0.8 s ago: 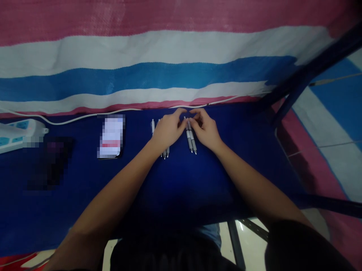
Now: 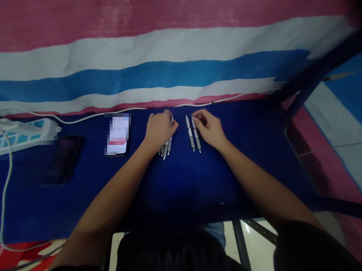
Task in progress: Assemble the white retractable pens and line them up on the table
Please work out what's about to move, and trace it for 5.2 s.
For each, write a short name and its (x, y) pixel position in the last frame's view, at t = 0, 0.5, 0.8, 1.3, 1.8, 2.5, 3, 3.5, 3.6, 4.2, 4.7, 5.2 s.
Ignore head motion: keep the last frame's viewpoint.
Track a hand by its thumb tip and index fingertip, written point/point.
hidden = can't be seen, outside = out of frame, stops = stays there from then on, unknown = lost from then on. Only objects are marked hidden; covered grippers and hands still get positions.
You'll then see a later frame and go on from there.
white retractable pen with grey grip: (171, 136) (176, 124) (180, 116) (173, 133) (175, 132) (175, 132) (178, 124) (178, 123) (177, 121) (177, 118) (173, 114) (174, 115)
left hand: (173, 121)/(173, 119) (174, 104)/(173, 103) (175, 100)/(171, 103) (171, 135)/(169, 136) (167, 132)/(170, 137) (167, 132)/(166, 140) (164, 128)/(166, 134) (165, 128)/(167, 132) (164, 127)/(166, 131) (167, 130)/(170, 128) (165, 128)/(167, 125) (166, 129)/(168, 125)
right hand: (193, 119)/(192, 118) (192, 117)/(192, 119) (187, 123)/(194, 135) (186, 135)/(203, 143) (183, 137)/(194, 140) (182, 134)/(189, 138) (188, 128)/(192, 124) (190, 123)/(195, 125) (190, 124)/(195, 121) (201, 108)/(206, 99) (212, 100)/(215, 95) (211, 99)/(213, 98)

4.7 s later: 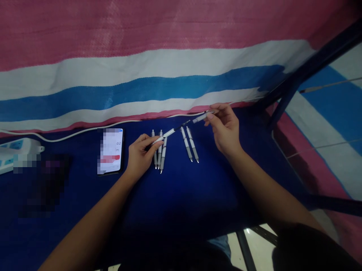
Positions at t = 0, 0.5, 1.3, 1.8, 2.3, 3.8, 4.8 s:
white retractable pen with grey grip: (171, 132) (173, 133) (177, 136) (179, 144) (179, 143) (180, 137) (178, 139)
left hand: (162, 142)/(164, 138) (163, 142)/(165, 139) (165, 144)/(167, 145) (168, 148)/(168, 149) (166, 146)/(167, 152) (178, 121)/(178, 118) (179, 123)/(171, 119)
right hand: (207, 113)/(209, 108) (206, 113)/(207, 111) (189, 133)/(191, 128) (190, 132)/(194, 140) (188, 136)/(194, 144) (200, 117)/(199, 133) (196, 118)/(198, 132)

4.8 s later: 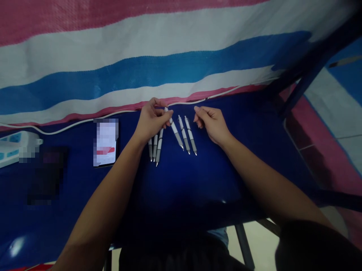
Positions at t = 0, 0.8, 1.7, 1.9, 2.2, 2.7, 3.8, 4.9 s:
white retractable pen with grey grip: (174, 129) (173, 131) (171, 126) (174, 128) (174, 129) (176, 131) (176, 133) (174, 141)
left hand: (175, 111)/(167, 108) (180, 109)/(176, 105) (174, 105)/(171, 101) (177, 108)/(173, 104) (178, 110)/(174, 107) (176, 107)/(172, 106) (179, 115)/(174, 108) (163, 121)/(161, 118)
right hand: (193, 105)/(196, 121) (191, 107)/(194, 123) (190, 108)/(194, 124) (190, 108)/(194, 124) (190, 108)/(194, 124) (190, 108)/(194, 124) (189, 109)/(193, 124) (187, 113)/(191, 127)

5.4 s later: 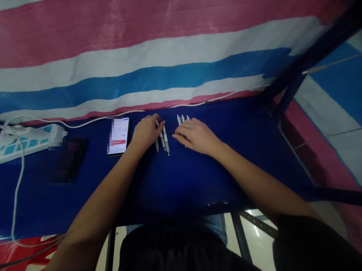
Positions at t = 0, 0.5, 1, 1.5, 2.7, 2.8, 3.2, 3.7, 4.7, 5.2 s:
white retractable pen with grey grip: (165, 138) (167, 133) (168, 125) (164, 115) (172, 142) (174, 142) (177, 142) (173, 135) (166, 133) (165, 131)
left hand: (163, 121)/(160, 121) (164, 123)/(165, 122) (163, 124)/(166, 116) (155, 118)/(157, 112) (169, 142)/(172, 136) (168, 140)/(172, 138) (163, 136)/(167, 141) (159, 133)/(162, 136) (159, 132)/(163, 129) (159, 131)/(161, 128)
right hand: (173, 135)/(178, 139) (173, 149)/(171, 149) (185, 129)/(187, 128) (184, 117)/(183, 120) (186, 119)/(202, 142) (186, 121)/(201, 144) (191, 124)/(194, 135) (185, 131)/(188, 128) (195, 115)/(196, 111) (202, 109)/(204, 107)

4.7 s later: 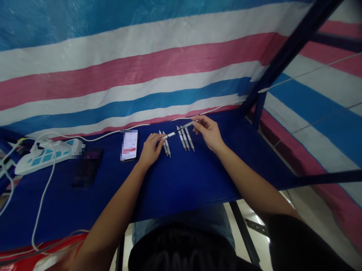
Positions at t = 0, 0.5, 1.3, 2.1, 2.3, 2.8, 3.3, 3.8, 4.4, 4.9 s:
white retractable pen with grey grip: (173, 134) (171, 132) (172, 133) (172, 133) (173, 133) (173, 135) (174, 137) (176, 138) (176, 139) (176, 141)
right hand: (191, 123)/(192, 120) (196, 118)/(197, 117) (195, 120)/(196, 118) (194, 122)/(194, 120) (194, 122)/(194, 120) (190, 125)/(190, 123) (184, 132)/(183, 130) (183, 135)/(187, 137) (182, 138)/(186, 140) (183, 134)/(192, 143)

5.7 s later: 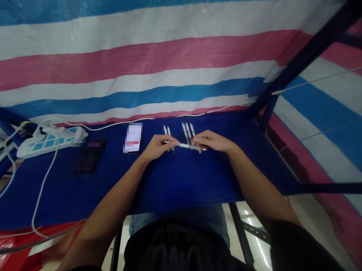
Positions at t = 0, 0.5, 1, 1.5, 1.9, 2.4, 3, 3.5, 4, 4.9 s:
white retractable pen with grey grip: (189, 147) (185, 133) stops
left hand: (179, 142)/(179, 144) (174, 132)/(172, 128) (170, 133)/(170, 135) (171, 134)/(171, 136) (170, 133)/(168, 135) (174, 139)/(170, 134) (175, 140)/(171, 135) (174, 140)/(171, 134) (174, 139)/(172, 134) (172, 136)/(170, 135)
right hand: (191, 139)/(193, 149) (182, 140)/(177, 125) unknown

